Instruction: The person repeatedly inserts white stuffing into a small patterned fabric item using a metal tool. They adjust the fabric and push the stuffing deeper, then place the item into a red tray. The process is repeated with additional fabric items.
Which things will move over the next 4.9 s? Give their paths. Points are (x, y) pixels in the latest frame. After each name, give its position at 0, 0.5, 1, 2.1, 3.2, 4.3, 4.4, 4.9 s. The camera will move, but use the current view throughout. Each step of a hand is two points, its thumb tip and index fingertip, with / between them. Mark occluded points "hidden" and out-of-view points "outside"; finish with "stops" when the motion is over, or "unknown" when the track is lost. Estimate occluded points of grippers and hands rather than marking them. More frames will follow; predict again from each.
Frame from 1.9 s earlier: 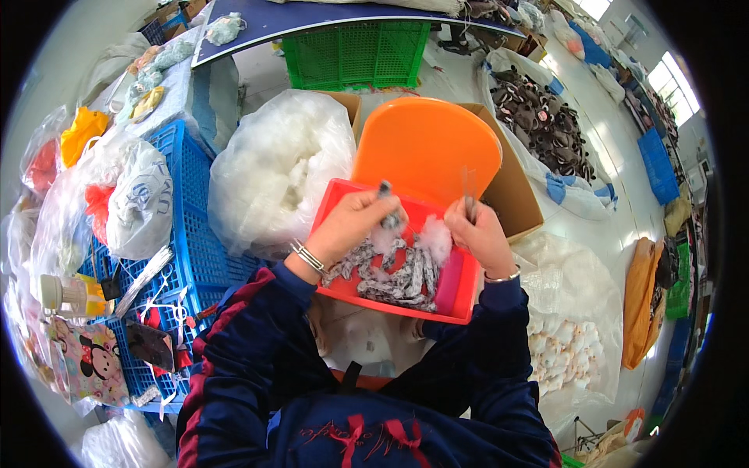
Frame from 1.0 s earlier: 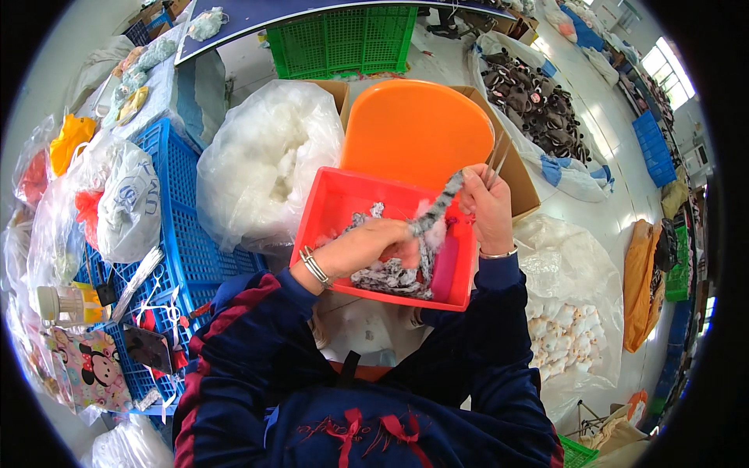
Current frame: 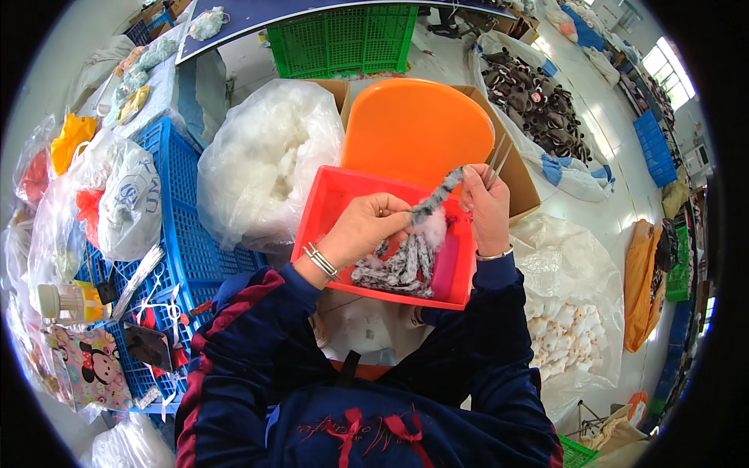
grey striped plush fabric tube: (435, 198) (513, 150) hidden hidden hidden hidden hidden hidden
grey striped plush fabric tube: hidden hidden hidden (396, 208) (408, 216) (385, 176) (371, 182) (379, 182)
metal tweezers: (495, 167) (538, 175) (413, 203) (430, 212) (422, 193) (424, 180) stops
left hand: (404, 217)/(407, 216) (383, 196)/(394, 192) (357, 167)/(369, 165) (379, 224)/(401, 192) (396, 219)/(402, 217) (398, 212)/(404, 217) (394, 209)/(403, 209) (402, 206)/(403, 204)
right hand: (468, 169)/(465, 176) (559, 154)/(547, 158) (412, 217)/(418, 219) (440, 220)/(440, 221) (416, 216)/(416, 221) (415, 197)/(404, 203) (413, 203)/(400, 205) (406, 206)/(405, 203)

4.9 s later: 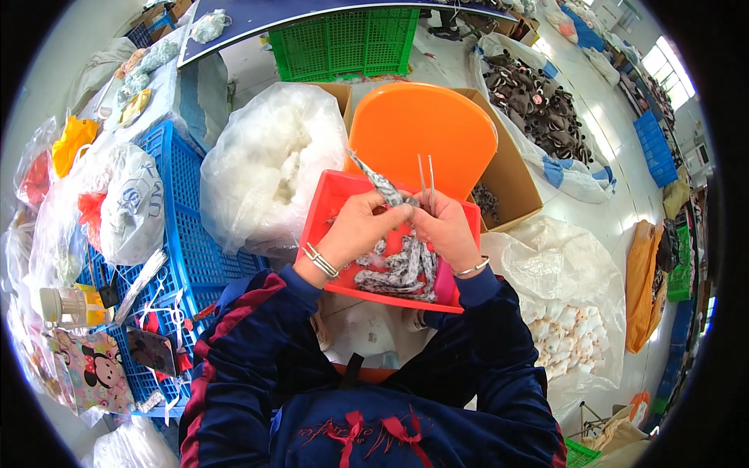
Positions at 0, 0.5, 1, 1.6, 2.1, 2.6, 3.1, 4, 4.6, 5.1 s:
grey striped plush fabric tube: (383, 186) (359, 171) (360, 173) (361, 174) (363, 177) (365, 178) (366, 178) (376, 185) (371, 175) (367, 174)
metal tweezers: (427, 184) (409, 204) (414, 207) (415, 208) (415, 215) (414, 218) (412, 219) (418, 219) (404, 207) (405, 209)
left hand: (406, 210)/(407, 208) (380, 190)/(386, 196) (380, 191)/(386, 201) (385, 197)/(378, 213) (384, 199)/(379, 209) (388, 203)/(385, 210) (388, 205)/(383, 212) (389, 205)/(381, 218) (378, 190)/(370, 212) (380, 189)/(369, 204)
right hand: (409, 210)/(408, 207) (420, 218)/(421, 214) (425, 219)/(427, 217) (429, 220)/(432, 219) (428, 229)/(430, 225) (425, 230)/(428, 226) (423, 232)/(426, 228) (428, 230)/(431, 227) (414, 219)/(416, 221) (412, 222)/(415, 222)

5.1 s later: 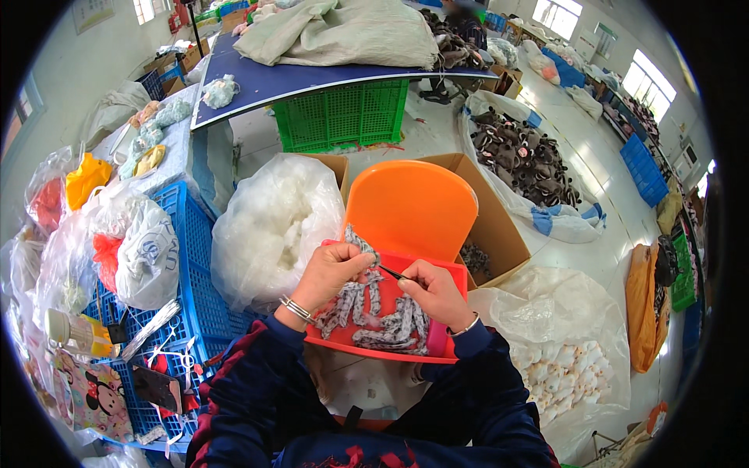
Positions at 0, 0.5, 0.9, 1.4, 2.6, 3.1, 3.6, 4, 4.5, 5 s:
grey striped plush fabric tube: (360, 245) (367, 241) (362, 239) (380, 220) (383, 216) (384, 224) (381, 222) (372, 225) (371, 241) (347, 229)
metal tweezers: (394, 274) (386, 271) (375, 267) (387, 262) (394, 258) (396, 260) (397, 262) (397, 262) (407, 269) (446, 270)
left hand: (372, 257)/(363, 270) (370, 250)/(370, 266) (359, 241)/(366, 257) (371, 233)/(385, 248) (383, 232)/(396, 249) (390, 240)/(400, 256) (386, 240)/(393, 248) (386, 242)/(389, 256) (386, 255)/(380, 270) (364, 242)/(361, 255)
right hand: (401, 284)/(404, 284) (389, 281)/(392, 285) (378, 281)/(380, 283) (388, 273)/(388, 277) (395, 269)/(396, 275) (398, 268)/(394, 270) (400, 272)/(400, 276) (398, 271)/(400, 275) (412, 279)/(412, 280) (447, 279)/(457, 276)

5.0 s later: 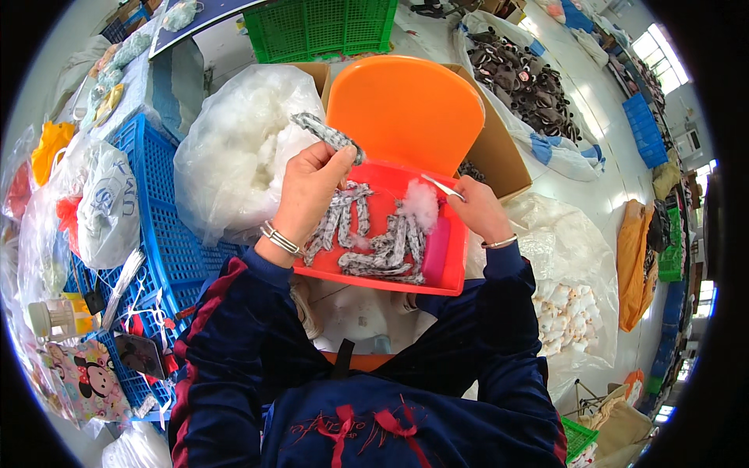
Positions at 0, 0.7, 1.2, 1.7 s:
grey striped plush fabric tube: (328, 136) (387, 177) (321, 134) (345, 153)
metal tweezers: (445, 188) (409, 168) (395, 198) (400, 187)
clump of white stuffing: (420, 204) (407, 207) (393, 217) (384, 219)
small tuft of white stuffing: hidden hidden (356, 155) (371, 179)
left hand: (350, 150)/(347, 167) (387, 199)/(387, 203) (333, 155)/(341, 157) (354, 174)/(364, 174)
right hand: (447, 198)/(457, 196) (402, 202)/(395, 179) (406, 208)/(410, 197) (409, 198)/(411, 188)

